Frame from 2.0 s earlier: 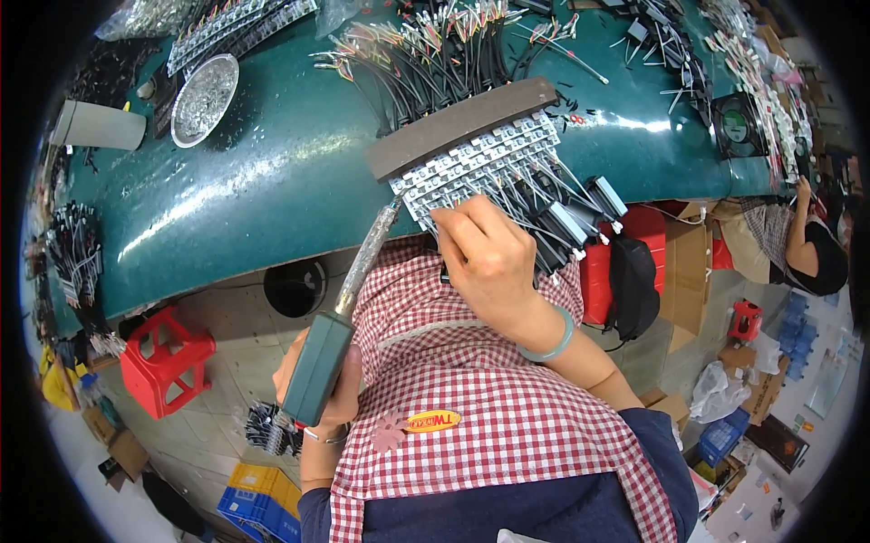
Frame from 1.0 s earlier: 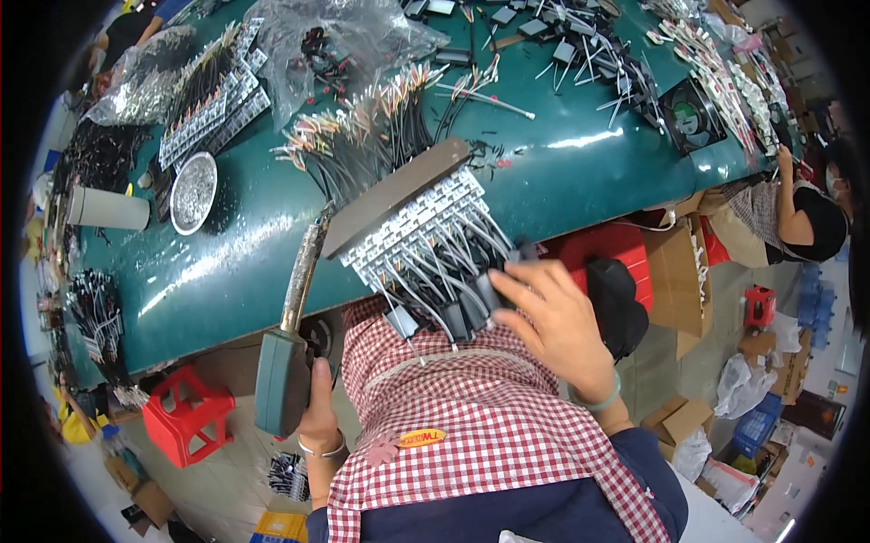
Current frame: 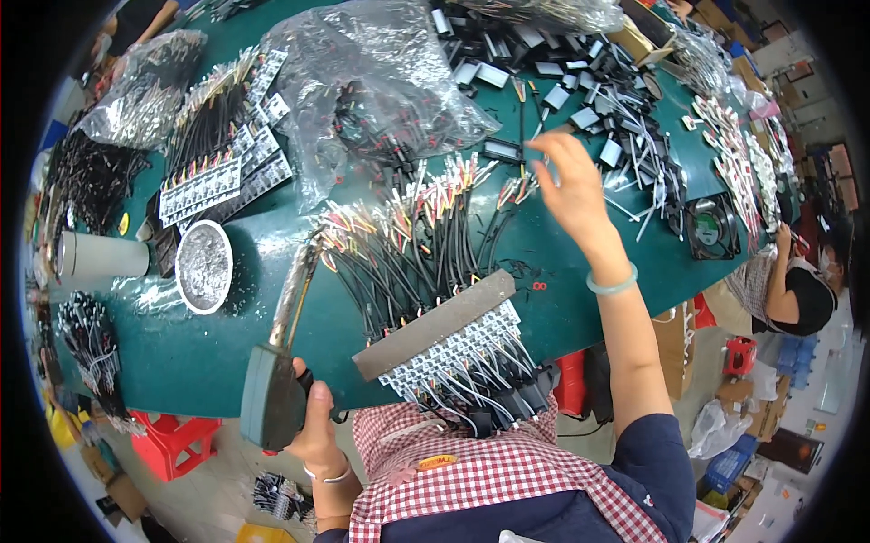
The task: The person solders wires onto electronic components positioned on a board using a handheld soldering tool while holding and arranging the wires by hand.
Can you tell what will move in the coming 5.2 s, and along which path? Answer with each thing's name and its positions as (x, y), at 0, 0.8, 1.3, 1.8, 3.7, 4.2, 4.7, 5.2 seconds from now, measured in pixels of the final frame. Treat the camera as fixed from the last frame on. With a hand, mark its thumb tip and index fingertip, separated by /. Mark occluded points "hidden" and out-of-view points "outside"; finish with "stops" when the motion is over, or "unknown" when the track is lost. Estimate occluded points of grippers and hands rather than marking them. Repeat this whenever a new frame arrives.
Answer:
green soldering gun: (275, 369) (291, 369) (295, 363) (324, 379) (433, 337) (442, 336) (437, 327) (434, 324)
black cable with red-ringed connectors: hidden (486, 137) (551, 254) (541, 266) (493, 370) (503, 374) stops
left hand: (314, 388)/(277, 365) (330, 387)/(296, 362) (338, 385)/(300, 357) (366, 400)/(325, 370) (474, 370)/(453, 340) (483, 374)/(459, 339) (474, 369)/(451, 329) (471, 368)/(449, 325)
right hand: (539, 166)/(535, 150) (517, 107)/(517, 102) (578, 237)/(588, 220) (538, 268)/(544, 262) (491, 371)/(497, 359) (495, 376)/(505, 365) (494, 376)/(506, 367) (496, 380)/(509, 373)

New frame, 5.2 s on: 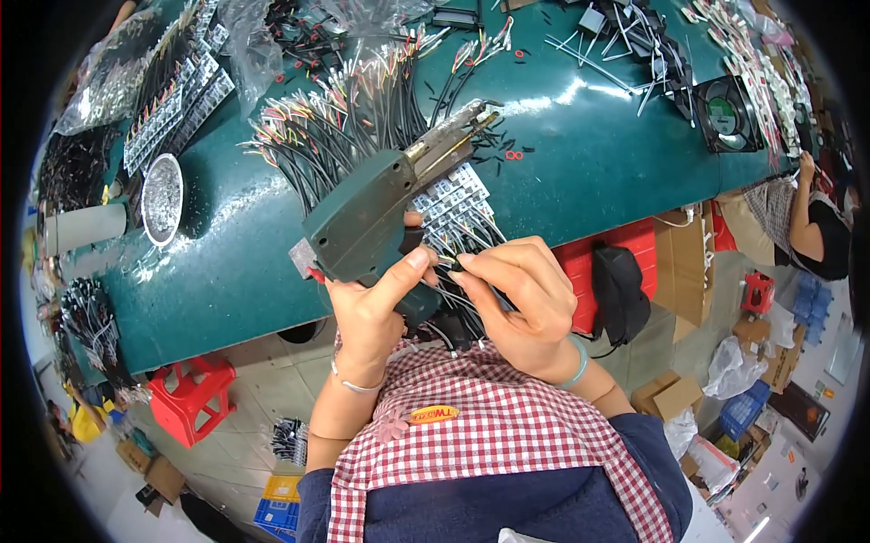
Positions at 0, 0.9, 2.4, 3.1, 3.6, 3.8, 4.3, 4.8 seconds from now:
green soldering gun: (374, 201) (390, 210) (391, 310) (378, 312) (387, 312) (395, 313) (373, 325) (378, 319)
black cable with red-ringed connectors: (468, 267) (499, 249) (506, 226) (514, 224) (507, 231) stops
left hand: (424, 253)/(396, 203) (445, 264)/(416, 216) (398, 330)/(393, 312) (387, 335)/(383, 309) (392, 334)/(390, 312) (397, 332)/(391, 309) (382, 342)/(380, 320) (387, 340)/(381, 317)
right hand: (463, 273)/(471, 258) (487, 251)/(498, 238) (494, 222)/(500, 207) (495, 223)/(505, 210) (493, 225)/(501, 212) stops

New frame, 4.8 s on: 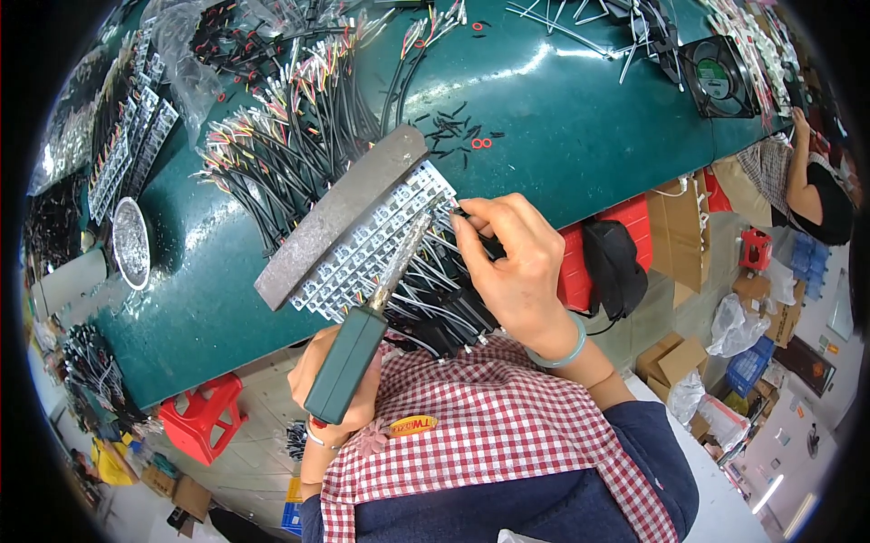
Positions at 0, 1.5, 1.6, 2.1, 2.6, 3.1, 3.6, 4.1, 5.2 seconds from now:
green soldering gun: (357, 335) (176, 374) (188, 357) (216, 339) (213, 309) (267, 253) (283, 258) (302, 252) (318, 299)
black cable with red-ringed connectors: (480, 233) (476, 252) (476, 252) hidden hidden hidden hidden hidden hidden
black cable with red-ringed connectors: hidden (310, 31) (310, 31) (315, 31) (304, 188) (367, 316) (373, 310) (377, 328) (466, 253)
left hand: (370, 355)/(360, 334) (212, 363)/(180, 359) (224, 350)/(190, 344) (254, 341)/(225, 325) (267, 313)/(224, 293) (344, 303)/(288, 243) (359, 300)/(310, 243) (363, 324)/(325, 253) (365, 337)/(341, 299)
right hand: (462, 225)/(469, 213) (472, 111)/(471, 104) (395, 38)/(397, 31) (354, 27)/(348, 21) (367, 182)/(364, 167) (417, 304)/(413, 296) (391, 307)/(377, 282) (401, 318)/(383, 293) (454, 239)/(458, 226)

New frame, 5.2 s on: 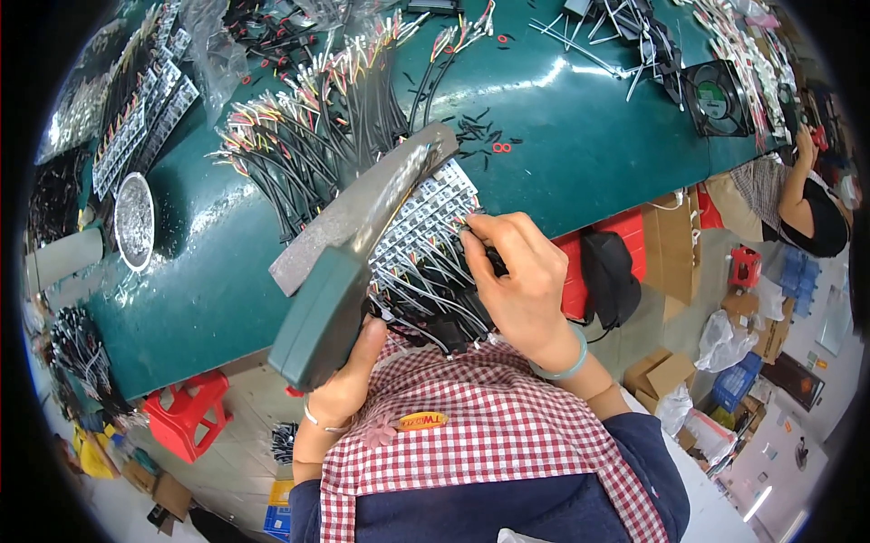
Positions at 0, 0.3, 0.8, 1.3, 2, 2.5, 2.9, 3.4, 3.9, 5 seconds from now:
green soldering gun: (333, 288) (343, 329) (367, 325) (355, 340) (351, 333) (361, 333) (371, 333) (348, 348) (355, 338) (143, 383)
left hand: (379, 328)/(357, 289) (367, 349)/(353, 328) (375, 347)/(368, 330) (368, 358)/(362, 338) (364, 355)/(356, 333) (367, 354)/(360, 334) (369, 351)/(364, 333) (364, 356)/(347, 333) (365, 359)/(358, 336) (164, 356)/(148, 350)

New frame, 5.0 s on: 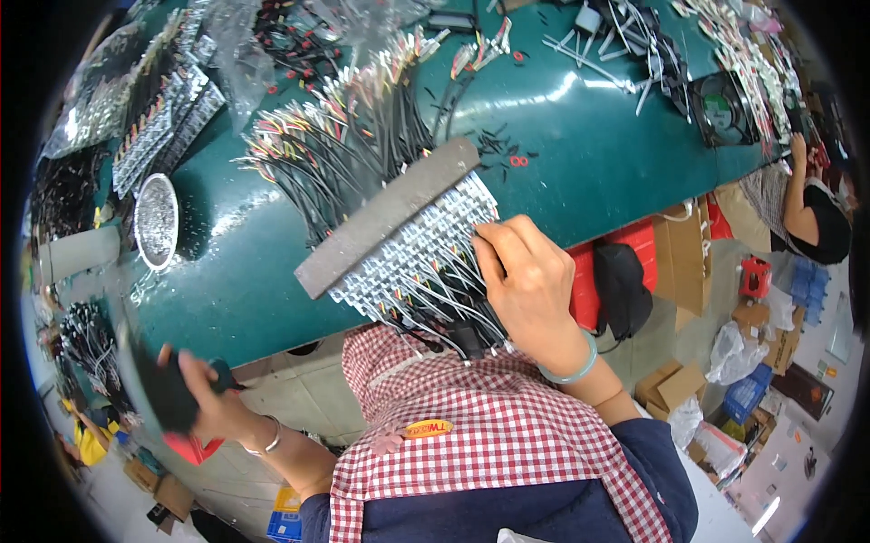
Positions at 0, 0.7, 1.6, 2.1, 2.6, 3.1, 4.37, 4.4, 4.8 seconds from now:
green soldering gun: (160, 380) (231, 330) (287, 277) (329, 258) (347, 269) (361, 259) (350, 309) (349, 315) (362, 345)
black cable with red-ringed connectors: (492, 252) (505, 270) hidden hidden hidden hidden hidden hidden hidden
black cable with red-ringed connectors: hidden (372, 52) (456, 246) (424, 315) (434, 307) (434, 296) (480, 278) (481, 276) (475, 264)
left hand: (184, 354)/(167, 348) (264, 333)/(240, 318) (353, 309)/(307, 268) (400, 308)/(362, 257) (412, 313)/(378, 266) (413, 301)/(379, 256) (391, 336)/(366, 302) (389, 343)/(369, 313) (376, 362)/(363, 342)
right hand: (482, 242)/(485, 235) (393, 42)/(380, 46) (469, 261)/(462, 247) (442, 319)/(438, 302) (440, 312)/(434, 295) (432, 307)/(432, 289) (472, 268)/(474, 254) (473, 266)/(475, 253) (471, 256)/(472, 242)

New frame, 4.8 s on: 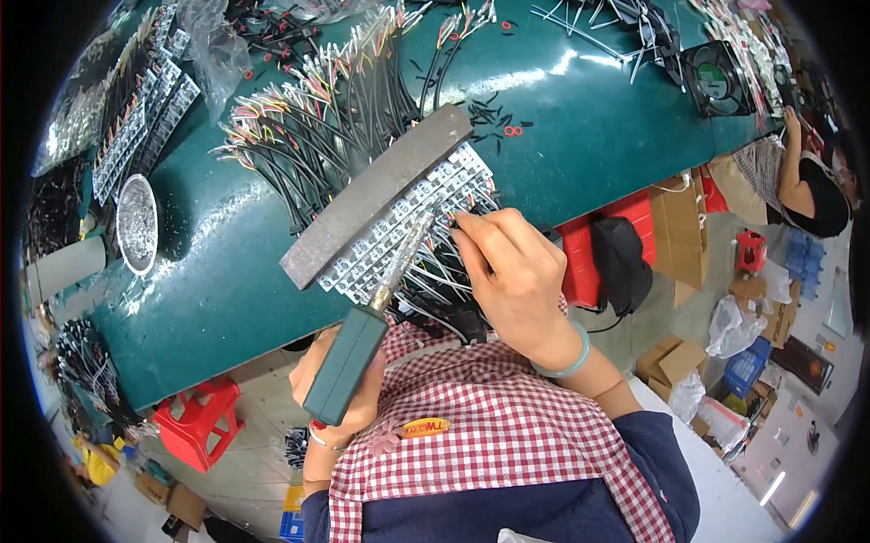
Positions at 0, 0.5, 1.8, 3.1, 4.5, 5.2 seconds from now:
green soldering gun: (356, 335) (371, 334) (350, 361) (213, 435) (229, 286) (319, 276)
black cable with red-ringed connectors: hidden hidden hidden hidden (370, 159) (426, 339)
left hand: (372, 353)/(357, 332) (379, 353)/(368, 332) (364, 368)/(355, 351) (239, 387)/(212, 373) (292, 294)/(249, 262) (391, 333)/(339, 273)
right hand: (467, 233)/(467, 218) (466, 234)/(467, 219) (463, 234)/(467, 220) (456, 233)/(459, 219) (388, 146)/(372, 131) (451, 357)/(438, 331)

